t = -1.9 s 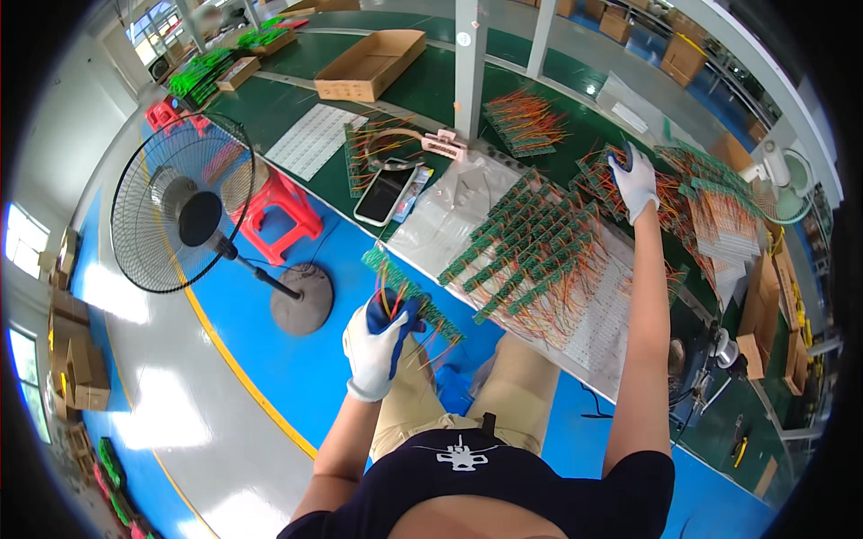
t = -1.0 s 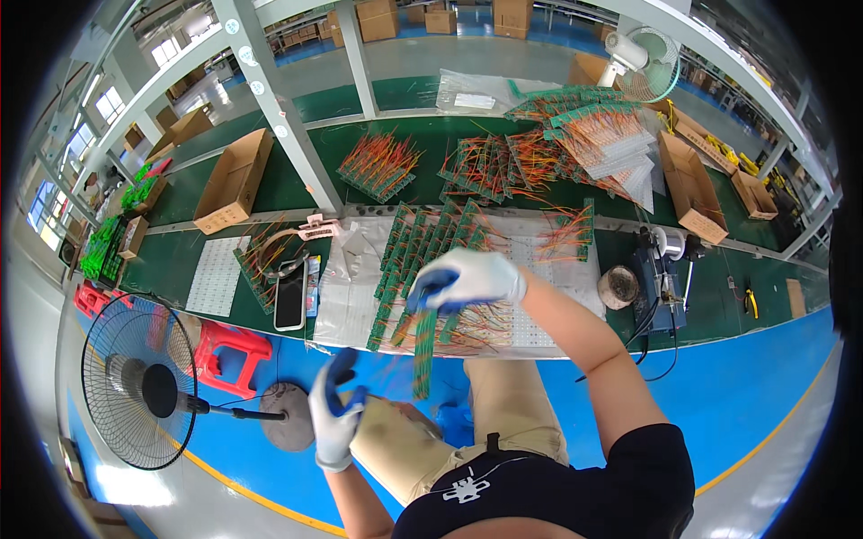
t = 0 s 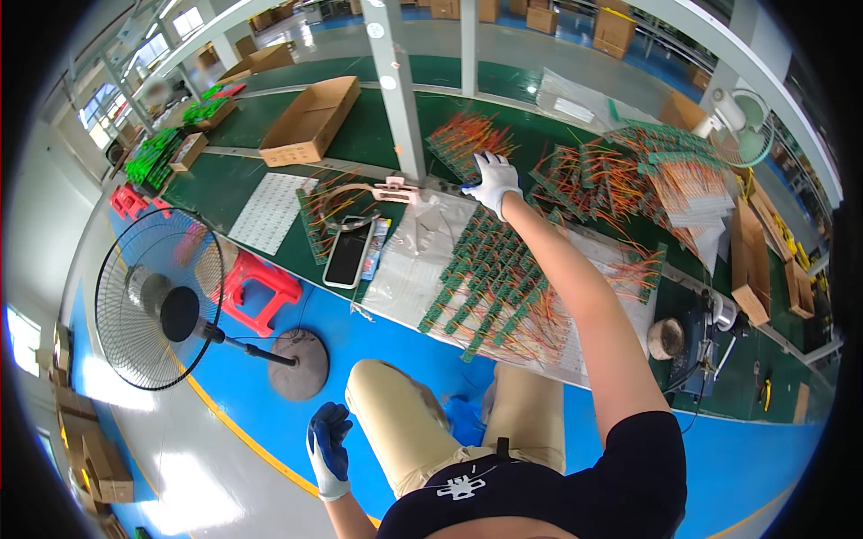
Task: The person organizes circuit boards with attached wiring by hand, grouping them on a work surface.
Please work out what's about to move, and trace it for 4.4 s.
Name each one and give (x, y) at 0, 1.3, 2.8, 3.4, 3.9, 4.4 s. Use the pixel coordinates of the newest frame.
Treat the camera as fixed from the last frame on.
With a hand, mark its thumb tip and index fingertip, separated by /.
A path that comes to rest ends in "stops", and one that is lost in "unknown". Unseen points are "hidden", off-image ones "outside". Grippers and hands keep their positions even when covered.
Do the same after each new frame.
green circuit board panel with wires: (467, 146) (465, 193) (445, 379) (439, 365) (437, 363) (421, 341)
left hand: (317, 422)/(329, 407) (283, 361)/(290, 329) (404, 384)/(370, 333) (417, 365)/(409, 337) (419, 367)/(413, 345) (408, 328)/(396, 321)
right hand: (464, 186)/(478, 158) (577, 180)/(553, 170) (452, 363)/(433, 345) (453, 346)/(434, 316) (446, 347)/(429, 327) (427, 323)/(429, 305)

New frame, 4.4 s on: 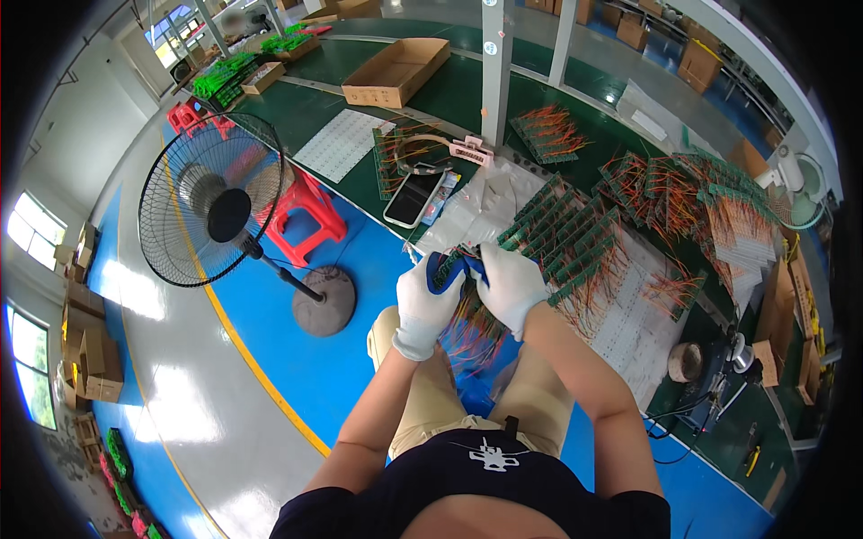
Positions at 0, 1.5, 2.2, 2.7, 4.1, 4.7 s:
green circuit board panel with wires: (469, 286) (453, 313) (494, 308) (476, 268) (425, 272) (447, 305)
left hand: (459, 272)/(449, 262) (409, 297)/(404, 278) (470, 312)/(477, 287) (466, 255)/(459, 243) (378, 263)/(379, 258) (409, 293)/(407, 272)
right hand: (478, 273)/(483, 257) (518, 255)/(495, 217) (505, 296)/(496, 271) (481, 250)/(487, 231) (628, 185)/(625, 177) (515, 231)/(485, 203)

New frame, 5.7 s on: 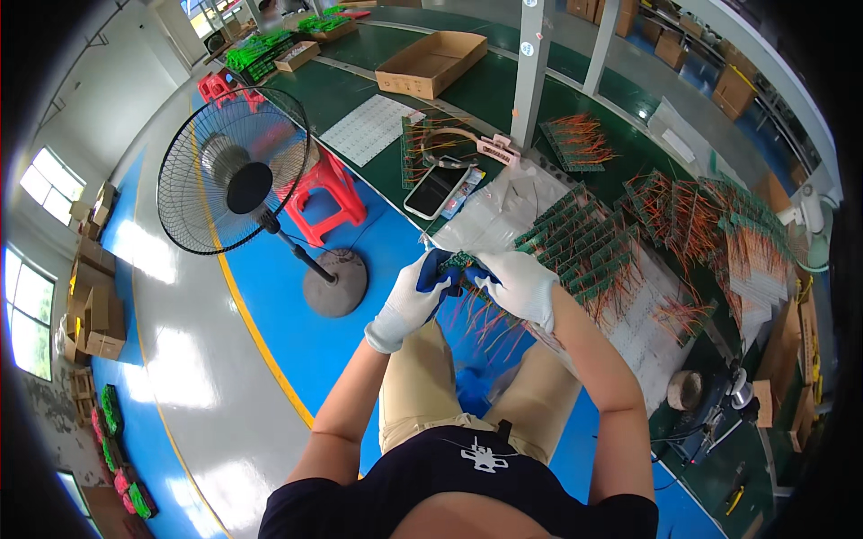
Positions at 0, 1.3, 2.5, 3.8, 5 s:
green circuit board panel with wires: (472, 276) (492, 263) (497, 243) (467, 224) (495, 223)
left hand: (447, 277)/(458, 257) (468, 265)/(466, 239) (462, 247)/(461, 227) (468, 245)/(463, 221) (479, 260)/(475, 239)
right hand: (482, 271)/(472, 254) (486, 239)/(481, 224) (495, 231)/(489, 219) (483, 240)/(492, 231) (502, 250)/(495, 239)

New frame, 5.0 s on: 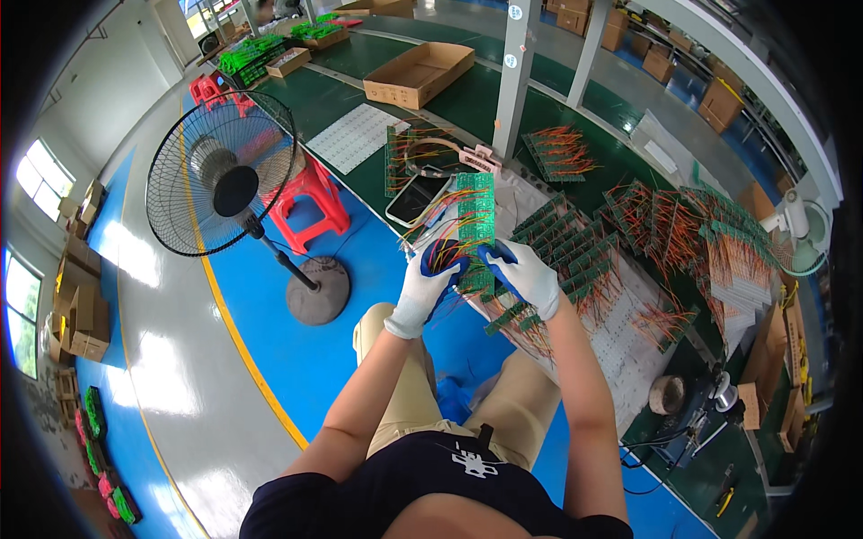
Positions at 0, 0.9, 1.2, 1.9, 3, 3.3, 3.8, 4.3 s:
green circuit board panel with wires: (476, 232) (470, 225) (470, 220) (500, 246) (484, 350) (470, 367) (559, 271) (682, 210)
left hand: (460, 268)/(456, 247) (460, 256)/(452, 231) (460, 249)/(469, 231) (464, 285)/(466, 257) (459, 385)/(478, 341) (436, 402)/(458, 355) (360, 305)/(415, 298) (345, 319)/(382, 313)
right hand: (482, 257)/(475, 247) (472, 249)/(483, 249) (489, 245)/(491, 240) (530, 279)/(528, 252) (521, 336)/(503, 298) (511, 355)/(500, 333) (605, 289)/(598, 281) (676, 216)/(672, 212)

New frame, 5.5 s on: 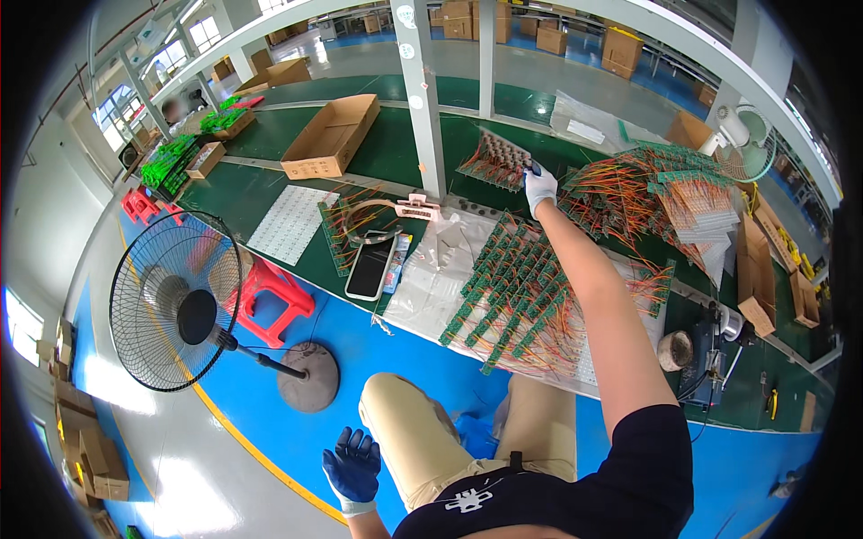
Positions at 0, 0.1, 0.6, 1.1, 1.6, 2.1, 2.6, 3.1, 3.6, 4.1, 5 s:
second green circuit board panel with wires: (499, 158) (502, 157) (484, 172) (485, 173) (485, 168) (561, 137) (545, 119) (574, 389) (543, 368) (535, 412) (495, 407)
left hand: (322, 454)/(345, 435) (324, 449)/(347, 431) (328, 455)/(351, 437) (332, 452)/(355, 437) (327, 456)/(348, 440) (330, 454)/(350, 438) (337, 418)/(377, 403) (453, 380)/(509, 367) (487, 391)/(481, 367) (458, 422)/(470, 357) (478, 407)/(482, 375)
right hand: (520, 168)/(522, 161) (521, 170)/(523, 164) (497, 204)/(505, 177) (479, 212)/(495, 173) (507, 161)/(507, 153) (578, 147)/(575, 135) (613, 142)/(588, 120) (588, 280)/(560, 318) (602, 329)/(559, 297) (544, 397)/(542, 369) (511, 389)/(501, 372)

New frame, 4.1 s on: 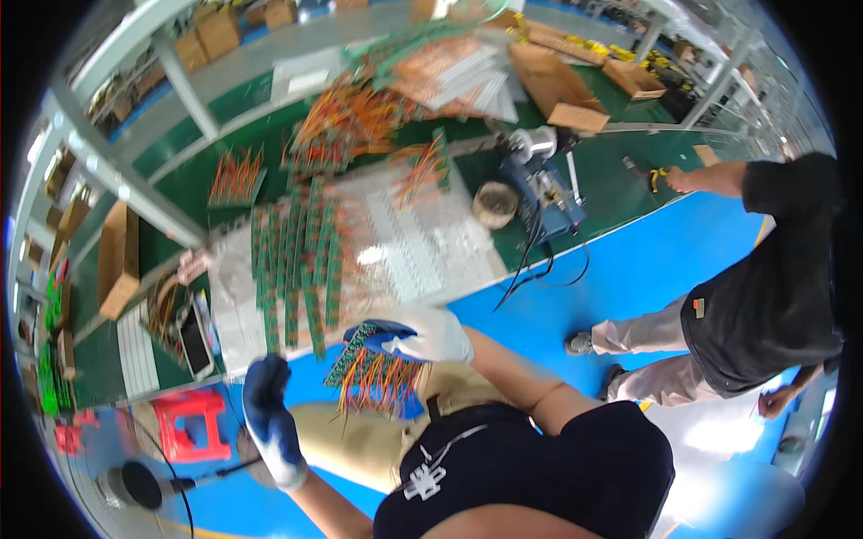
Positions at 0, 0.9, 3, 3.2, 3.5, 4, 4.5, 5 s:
second green circuit board panel with wires: (375, 367) (339, 384) (262, 427) (268, 443) (281, 446) (286, 373) (314, 376) (296, 356)
narrow green circuit board strip with wires: hidden hidden (323, 121) (336, 93) hidden hidden hidden hidden
left hand: (295, 429)/(272, 364) (330, 394)/(310, 366) (232, 463)/(229, 452) (240, 475)/(245, 468) (248, 477)/(252, 469) (248, 384)/(252, 364) (301, 390)/(287, 364) (277, 360)/(268, 357)
right hand: (379, 345)/(358, 322) (342, 360)/(322, 352) (339, 103)/(313, 114) (357, 81)/(330, 80) (271, 136)/(252, 148) (303, 362)/(283, 349) (307, 362)/(281, 355) (287, 337)/(269, 321)

